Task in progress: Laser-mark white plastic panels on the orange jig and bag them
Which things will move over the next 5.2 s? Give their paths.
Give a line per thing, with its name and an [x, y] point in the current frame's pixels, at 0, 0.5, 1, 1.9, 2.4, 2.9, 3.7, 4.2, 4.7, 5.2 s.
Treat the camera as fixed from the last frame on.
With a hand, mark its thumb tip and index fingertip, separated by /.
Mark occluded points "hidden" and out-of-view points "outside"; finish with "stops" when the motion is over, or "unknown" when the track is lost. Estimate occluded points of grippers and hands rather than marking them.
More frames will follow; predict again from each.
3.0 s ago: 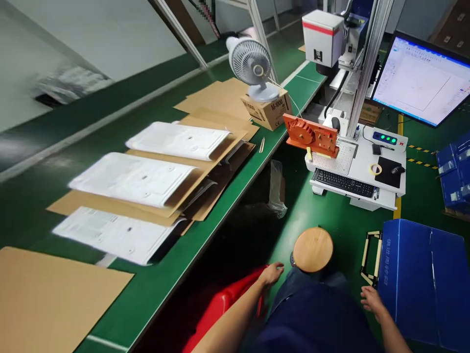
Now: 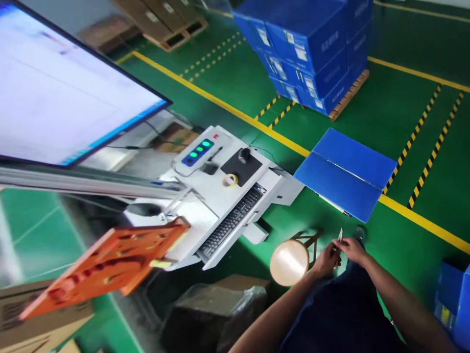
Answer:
small metal utility knife: [340, 238] [330, 208] [291, 171] [295, 142] [296, 141] [297, 140] [309, 169] [368, 201] [386, 202] [383, 191]
blue cardboard box: [345, 174] [345, 174] [345, 174] [340, 171] [340, 170] [341, 170] [337, 174] stops
left hand: [343, 248]/[340, 249] [333, 217]/[330, 221] [294, 172]/[300, 175] [295, 144]/[298, 148] [295, 143]/[298, 147] [295, 147]/[298, 148] [318, 167]/[318, 177] [364, 203]/[362, 206] [366, 202]/[366, 205] [369, 211]/[372, 214]

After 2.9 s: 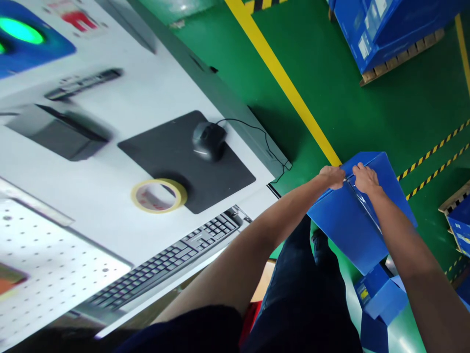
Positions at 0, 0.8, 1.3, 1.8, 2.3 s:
small metal utility knife: [347, 178] [357, 261] [383, 291] [385, 267] [387, 254]
blue cardboard box: [363, 212] [356, 211] [356, 211] [354, 212] [352, 209]
left hand: [339, 185]/[340, 182] [367, 250]/[361, 260] [386, 289]/[381, 287] [380, 272]/[376, 271] [375, 276]/[373, 273]

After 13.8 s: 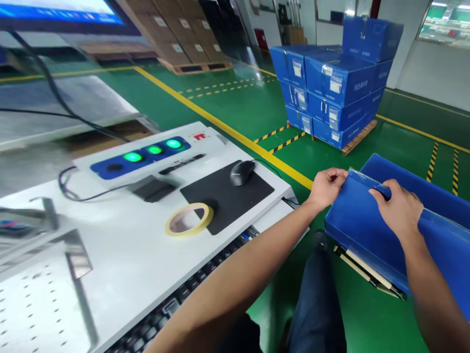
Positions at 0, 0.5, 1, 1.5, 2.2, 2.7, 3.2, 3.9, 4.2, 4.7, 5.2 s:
blue cardboard box: [404, 224] [430, 284] outside outside outside [453, 310] [448, 310] outside outside outside outside
left hand: [348, 173]/[348, 177] [331, 208]/[328, 218] [322, 217]/[321, 214] [344, 258]/[344, 254] [345, 229]/[327, 204] [348, 223]/[338, 217] [349, 226]/[339, 217] outside outside outside outside
right hand: [374, 188]/[385, 187] [375, 222]/[378, 214] [369, 255]/[373, 245] [369, 241]/[375, 239] [414, 255]/[403, 257] unknown

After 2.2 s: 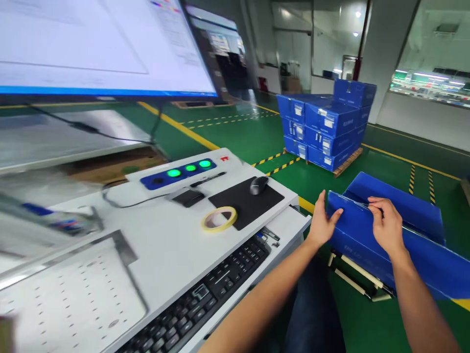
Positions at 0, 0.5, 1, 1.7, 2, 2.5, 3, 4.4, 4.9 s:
blue cardboard box: [393, 235] [395, 235] [392, 238] [406, 238] [407, 236] [411, 235] [412, 237] [401, 237] [397, 234]
left hand: [339, 207]/[327, 194] [341, 208]/[333, 206] [341, 209]/[334, 206] [430, 239]/[426, 233] [431, 239]/[431, 243] [428, 240]/[427, 243] [426, 244]/[430, 240] [343, 202]/[343, 206] [369, 197]/[366, 212]
right hand: [373, 204]/[368, 207] outside unknown

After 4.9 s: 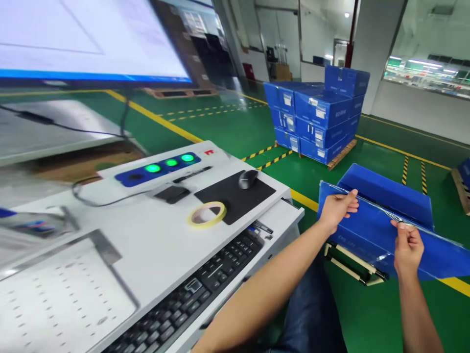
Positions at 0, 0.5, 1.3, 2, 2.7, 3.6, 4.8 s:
blue cardboard box: [386, 222] [393, 223] [393, 224] [390, 223] [383, 224] [368, 227] [374, 225]
left hand: [359, 187]/[357, 202] [402, 212]/[395, 224] [396, 222]/[393, 232] [392, 219]/[387, 227] unknown
right hand: [400, 225]/[400, 230] [404, 227]/[400, 230] [402, 230]/[393, 233] [394, 228]/[391, 227] [391, 228]/[390, 228] [389, 221]/[389, 226] [390, 221]/[389, 224]

